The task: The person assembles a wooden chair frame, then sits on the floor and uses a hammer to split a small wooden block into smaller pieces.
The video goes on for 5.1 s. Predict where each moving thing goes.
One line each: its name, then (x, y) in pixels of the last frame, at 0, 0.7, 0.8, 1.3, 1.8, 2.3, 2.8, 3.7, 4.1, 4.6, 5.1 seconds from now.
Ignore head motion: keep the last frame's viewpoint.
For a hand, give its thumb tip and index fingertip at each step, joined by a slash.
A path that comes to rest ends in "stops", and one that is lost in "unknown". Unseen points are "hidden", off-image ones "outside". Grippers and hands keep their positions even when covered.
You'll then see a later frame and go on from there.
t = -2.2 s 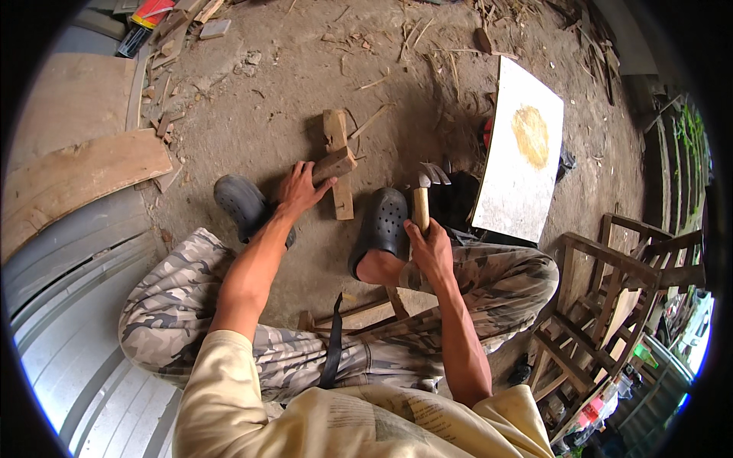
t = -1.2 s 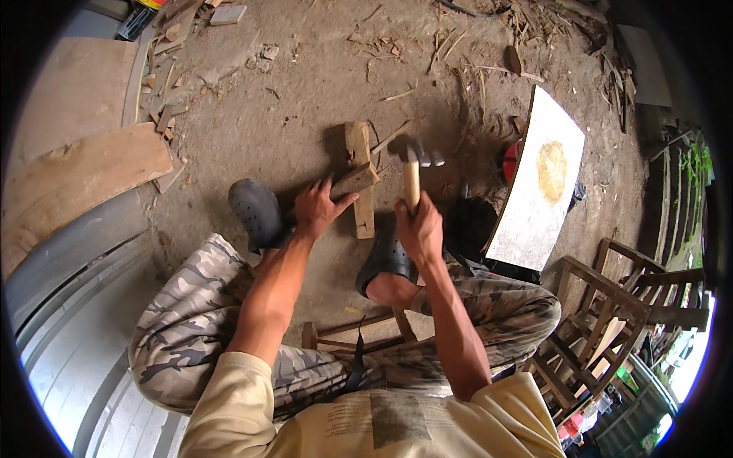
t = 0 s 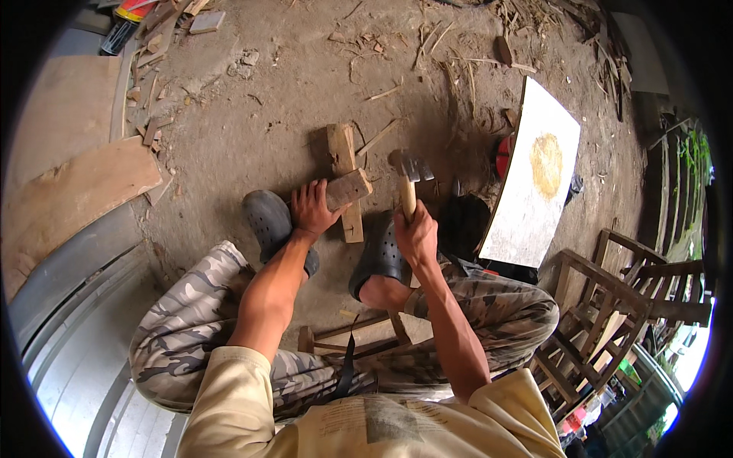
claw hammer with wooden handle: (408, 187) (417, 193) (420, 195) (406, 191) (435, 198) (477, 244) (465, 236) (425, 230) (414, 228) (406, 220) (441, 211)
short dark wooden block with nail: (342, 191) (341, 193) (339, 191) (338, 190) (337, 184) (340, 190) (347, 182) (355, 197) stops
left hand: (347, 205)/(323, 178) (345, 204)/(321, 177) (344, 206)/(319, 179) (346, 209)/(320, 181) (343, 205)/(317, 171) (333, 207)/(322, 178) (347, 200)/(337, 166) (360, 212)/(337, 177) (354, 213)/(335, 178) unknown
right hand: (399, 211)/(409, 214) (401, 215)/(404, 217) (401, 216)/(402, 220) (388, 214)/(388, 222) (418, 221)/(419, 229) (452, 268)/(452, 278) (443, 259)/(443, 268) (411, 252)/(416, 258) (396, 240)/(397, 248) (396, 240)/(398, 242) (411, 220)/(409, 232)

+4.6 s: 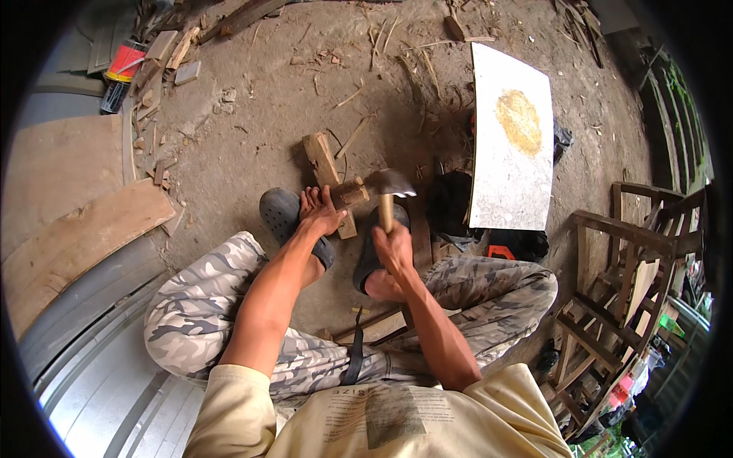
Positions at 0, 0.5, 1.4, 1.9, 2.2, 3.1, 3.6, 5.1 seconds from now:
claw hammer with wooden handle: (386, 203) (415, 185) (418, 196) (387, 206) (398, 202) (420, 187) (451, 223) (349, 240)
short dark wooden block with nail: (344, 195) (343, 193) (339, 194) (338, 195) (336, 194) (334, 195) (333, 194) (325, 193)
right hand: (380, 222)/(384, 225) (389, 201)/(390, 212) (388, 210)/(388, 219) (370, 221)/(372, 227) (375, 219)/(378, 220) (410, 221)/(415, 226) (429, 250)/(433, 260) (354, 248)/(357, 251)

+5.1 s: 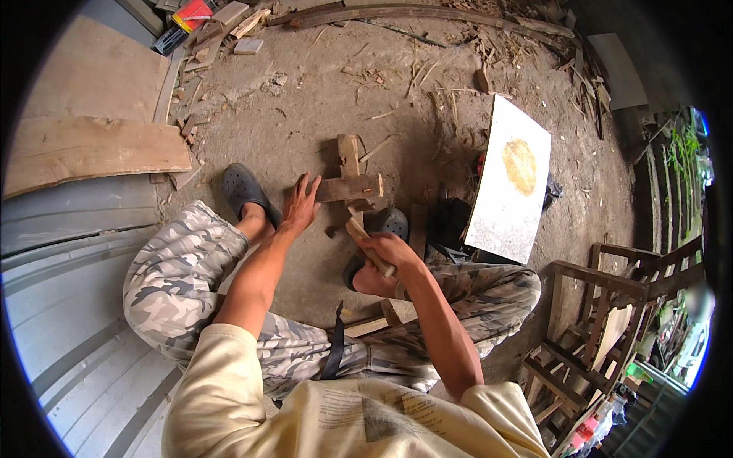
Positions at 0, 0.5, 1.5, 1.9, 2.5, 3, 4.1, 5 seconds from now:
claw hammer with wooden handle: (357, 232) (343, 201) (338, 198) (328, 200) (335, 201) (349, 195) (324, 196) (322, 193)
left hand: (315, 204)/(317, 177) (315, 215)/(319, 190) (322, 215)/(318, 184) (335, 209)/(335, 187) (343, 211)/(343, 192) (344, 191)/(339, 180) (336, 190)/(329, 183) (338, 193)/(337, 190)
right hand: (361, 240)/(361, 245) (348, 201)/(348, 208) (321, 207)/(328, 200) (324, 216)/(326, 198) (334, 188)/(337, 194) (323, 154)/(325, 138) (351, 121)/(350, 101) (324, 129)/(323, 110)

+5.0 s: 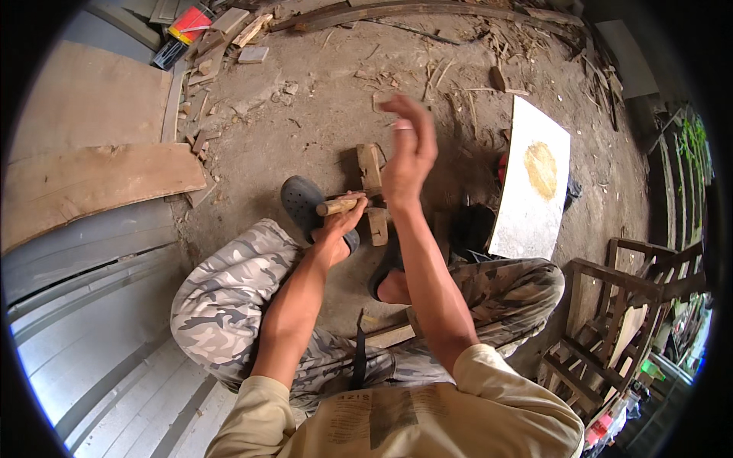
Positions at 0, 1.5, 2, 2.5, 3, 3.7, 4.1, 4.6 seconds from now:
claw hammer with wooden handle: (346, 204) (356, 195) (355, 189) (370, 204) (409, 249) (372, 228) (373, 236) (441, 224)
left hand: (363, 204)/(361, 200) (365, 194)/(357, 195) (370, 193)/(355, 203) (377, 218)/(363, 218) (401, 254)/(407, 244) (331, 212)/(340, 196) (334, 213)/(343, 196) (348, 217)/(342, 189)
right hand: (349, 147)/(346, 125) (426, 229)/(429, 233) (384, 221)/(380, 231) (412, 210)/(419, 189) (427, 266)/(433, 258) (385, 244)/(382, 258) (393, 246)/(394, 259) (441, 242)/(454, 246)

